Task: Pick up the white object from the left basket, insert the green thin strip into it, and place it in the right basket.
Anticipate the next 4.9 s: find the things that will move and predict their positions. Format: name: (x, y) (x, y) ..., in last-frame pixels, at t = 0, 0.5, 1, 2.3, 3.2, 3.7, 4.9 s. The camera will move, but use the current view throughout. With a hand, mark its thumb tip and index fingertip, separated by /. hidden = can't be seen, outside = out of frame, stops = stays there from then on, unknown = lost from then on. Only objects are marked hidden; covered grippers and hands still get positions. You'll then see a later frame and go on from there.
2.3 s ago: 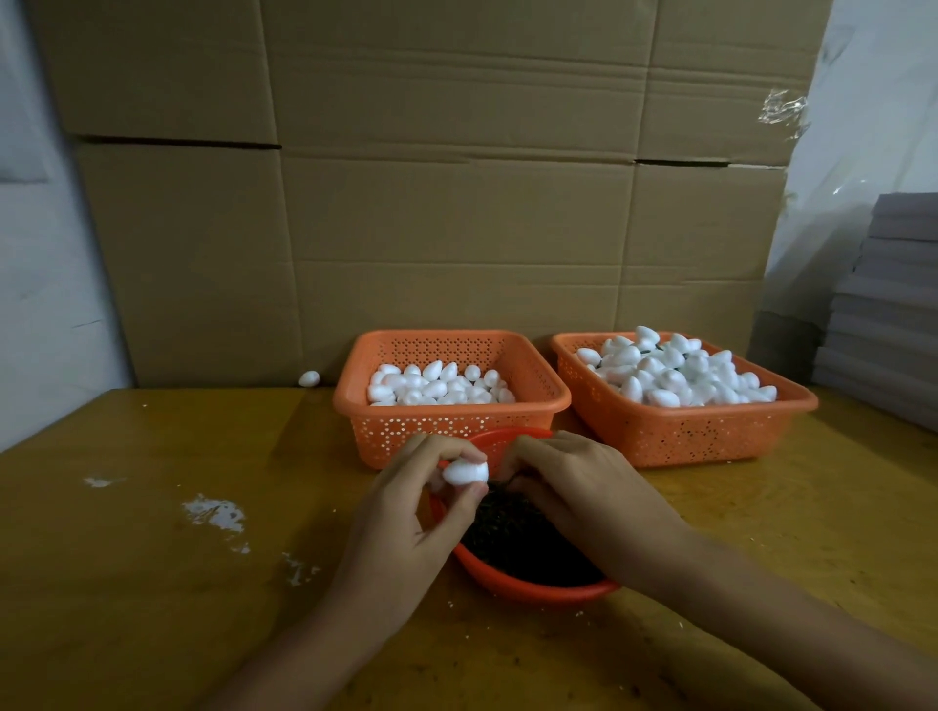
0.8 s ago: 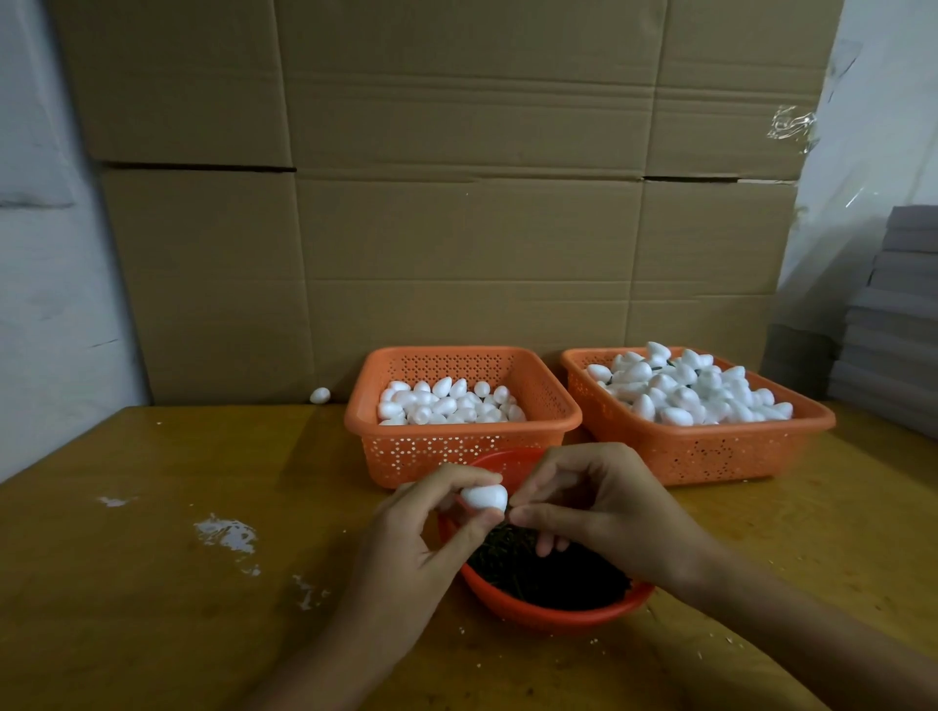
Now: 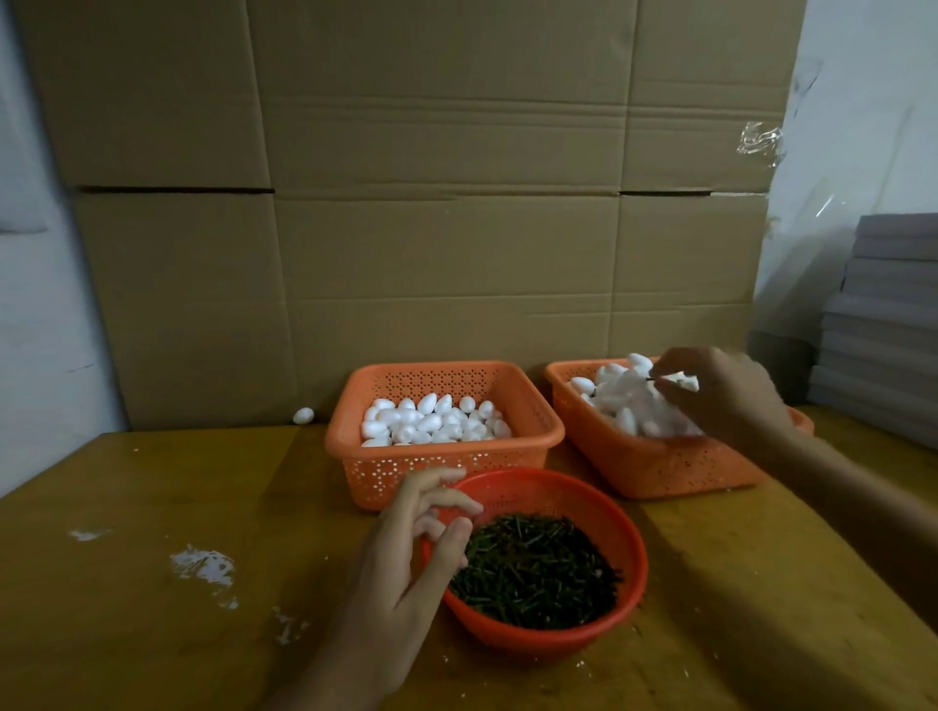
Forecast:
white foam egg: hidden hidden (455, 427) (466, 532) (461, 519) stops

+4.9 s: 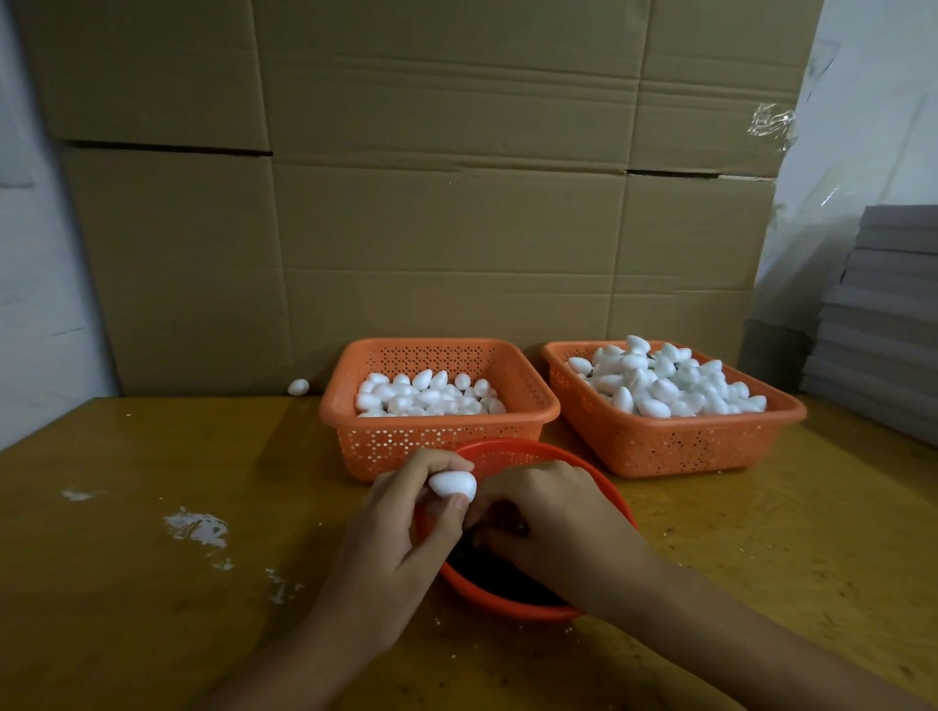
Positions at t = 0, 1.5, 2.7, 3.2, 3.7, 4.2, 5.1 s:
white foam egg: (453, 485) (452, 485) (450, 486) (446, 475) (440, 471) (441, 467) (595, 314)
thin green strip: hidden (479, 502) (478, 482) (473, 481) (471, 468) (470, 472) hidden
left hand: (463, 501)/(474, 475) (460, 505)/(474, 478) (462, 504)/(472, 478) (450, 478)/(468, 463) (446, 480)/(463, 462) (449, 481)/(466, 460) (494, 515)/(511, 509)
right hand: (484, 535)/(467, 522) (494, 499)/(478, 493) (484, 487)/(474, 487) (480, 482)/(472, 483) (485, 474)/(483, 467) (484, 475)/(490, 462) (603, 317)/(606, 318)

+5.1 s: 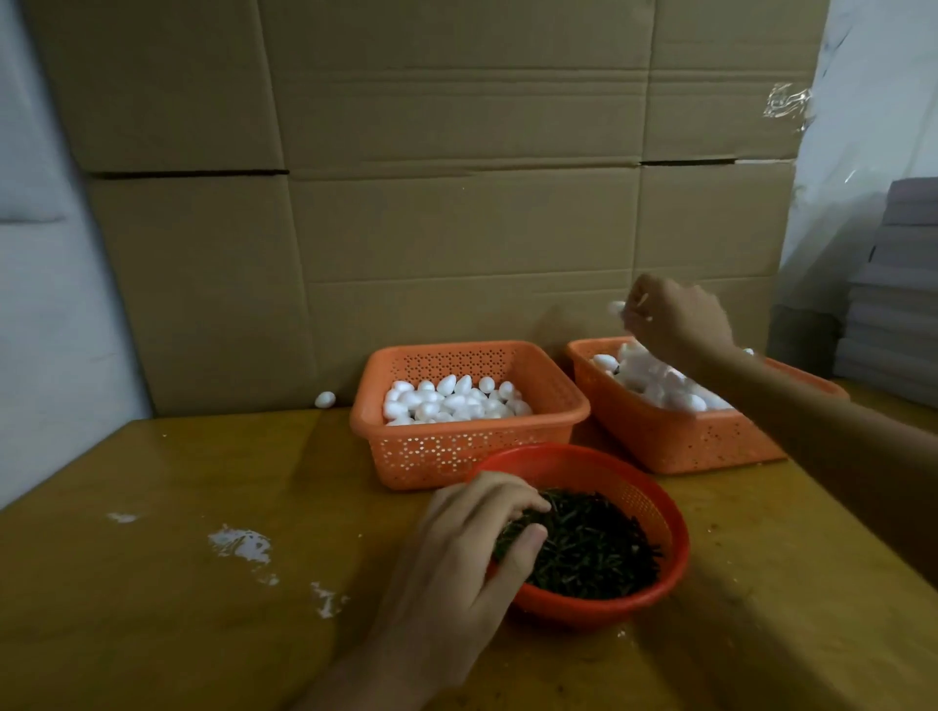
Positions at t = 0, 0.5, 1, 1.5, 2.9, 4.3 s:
white foam egg: hidden hidden hidden hidden (508, 354) (525, 475)
thin green strip: hidden hidden (532, 525) (526, 509) (513, 496) (510, 493)
left hand: (538, 519)/(552, 512) (521, 512)/(528, 450) (527, 512)/(533, 456) (521, 513)/(526, 498) (492, 495)/(509, 487) (504, 492)/(515, 493)
right hand: (628, 312)/(631, 313) (548, 441)/(541, 417) (537, 526)/(520, 517) (527, 505)/(528, 504) (494, 340)/(505, 360) (520, 473)/(515, 468)

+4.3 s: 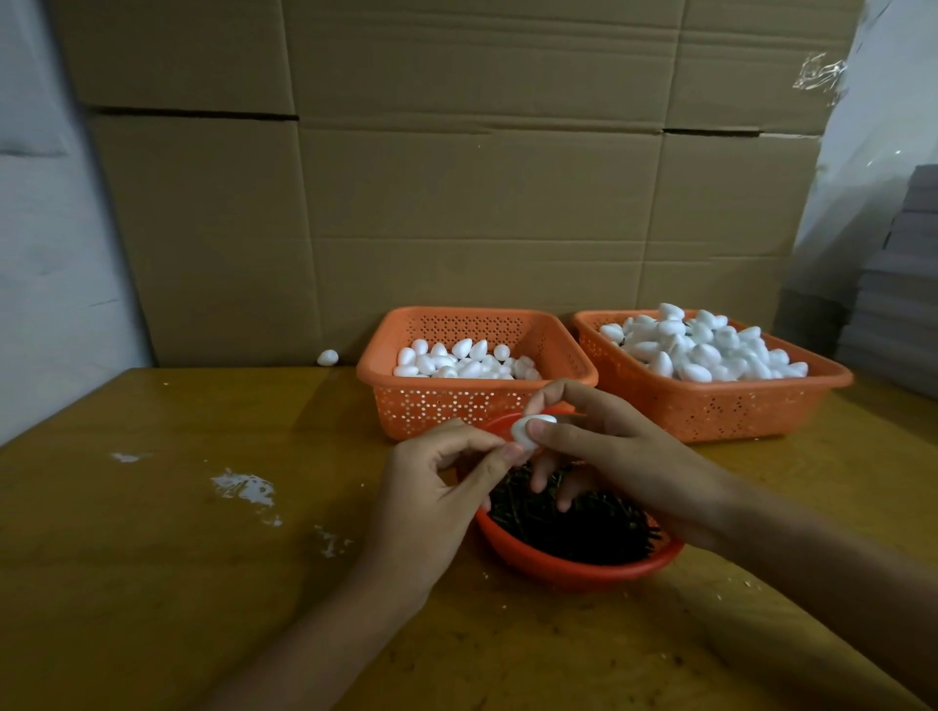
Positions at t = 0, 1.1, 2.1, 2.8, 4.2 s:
left hand: (512, 445)/(522, 447) (504, 447)/(505, 441) (516, 451)/(510, 448) (502, 443)/(505, 439) (506, 444)/(511, 437)
right hand: (529, 427)/(523, 425) (533, 437)/(526, 419) (535, 435)/(526, 434) (540, 432)/(528, 431) (716, 339)/(723, 318)

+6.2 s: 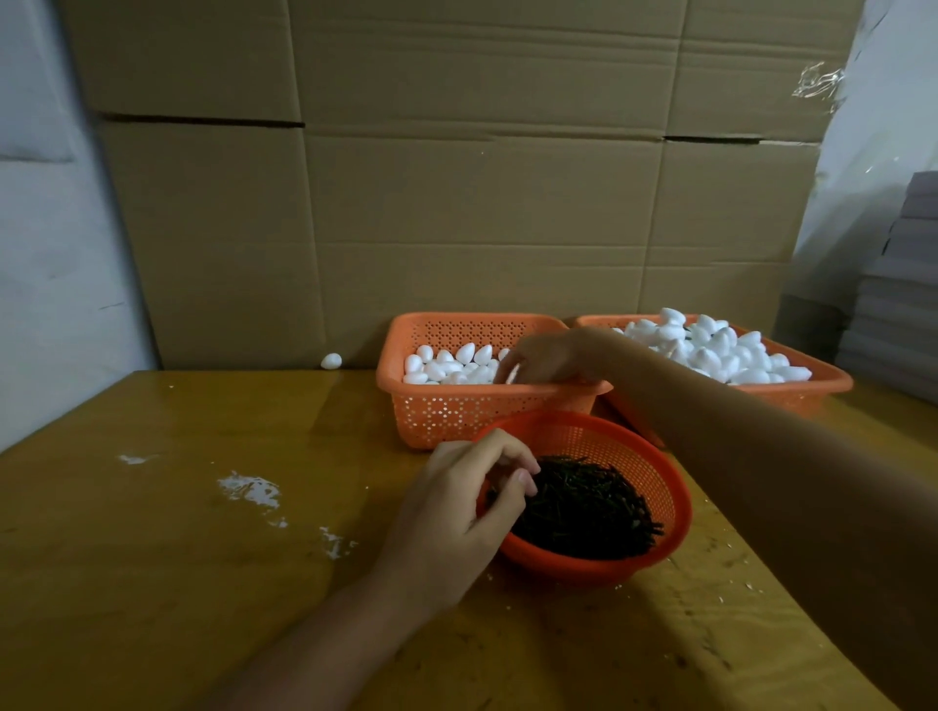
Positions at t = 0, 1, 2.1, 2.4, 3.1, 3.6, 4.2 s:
white foam egg: hidden (501, 433) (492, 448) (490, 440) (480, 436) (479, 429) (495, 435)
thin green strip: hidden hidden hidden hidden (526, 477) (536, 428) (528, 444)
left hand: (524, 470)/(538, 474) (501, 432)/(509, 443) (500, 454)/(505, 442) (490, 435)/(502, 449) (496, 454)/(488, 429) (478, 427)/(496, 442) (503, 444)/(509, 429)
right hand: (507, 364)/(498, 363) (524, 447)/(525, 470) (535, 493)/(516, 483) (524, 489)/(515, 473) (535, 468)/(534, 464) (550, 434)/(549, 430) (545, 447)/(540, 443)

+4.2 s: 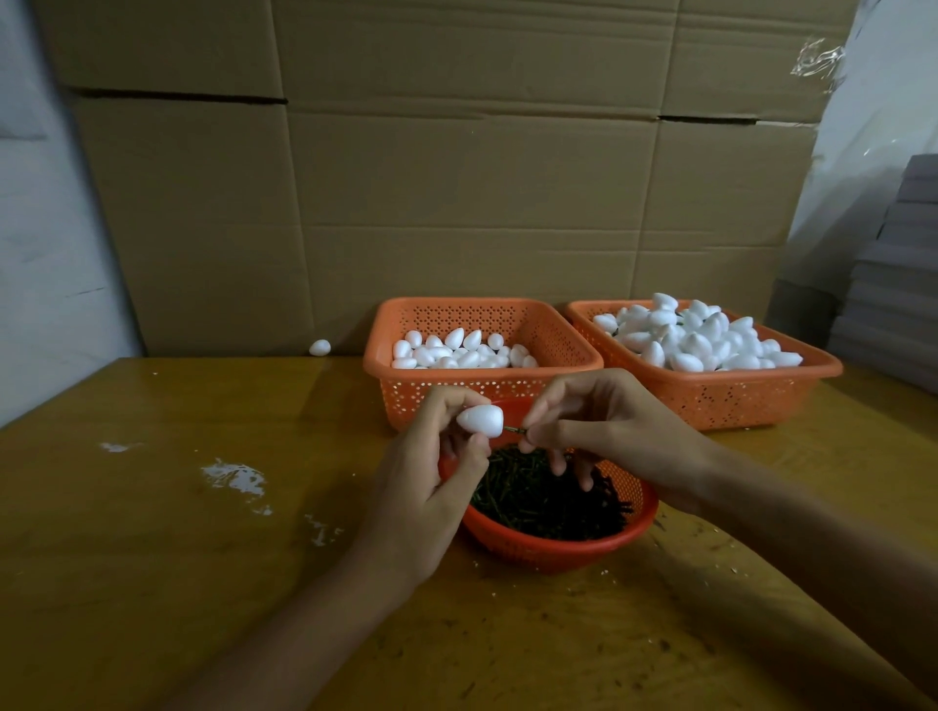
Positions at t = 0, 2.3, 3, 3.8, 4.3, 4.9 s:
white foam egg: hidden (494, 342) (493, 374) (489, 437) (490, 439) (489, 430)
left hand: (488, 430)/(495, 414) (500, 445)/(507, 420) (493, 426)/(518, 424) (488, 426)/(505, 431) (488, 420)/(502, 439) (496, 428)/(500, 416)
right hand: (532, 433)/(527, 429) (493, 349)/(500, 353) (503, 436)/(518, 492) (509, 482)/(509, 457) (524, 439)/(516, 423) (522, 456)/(515, 410)

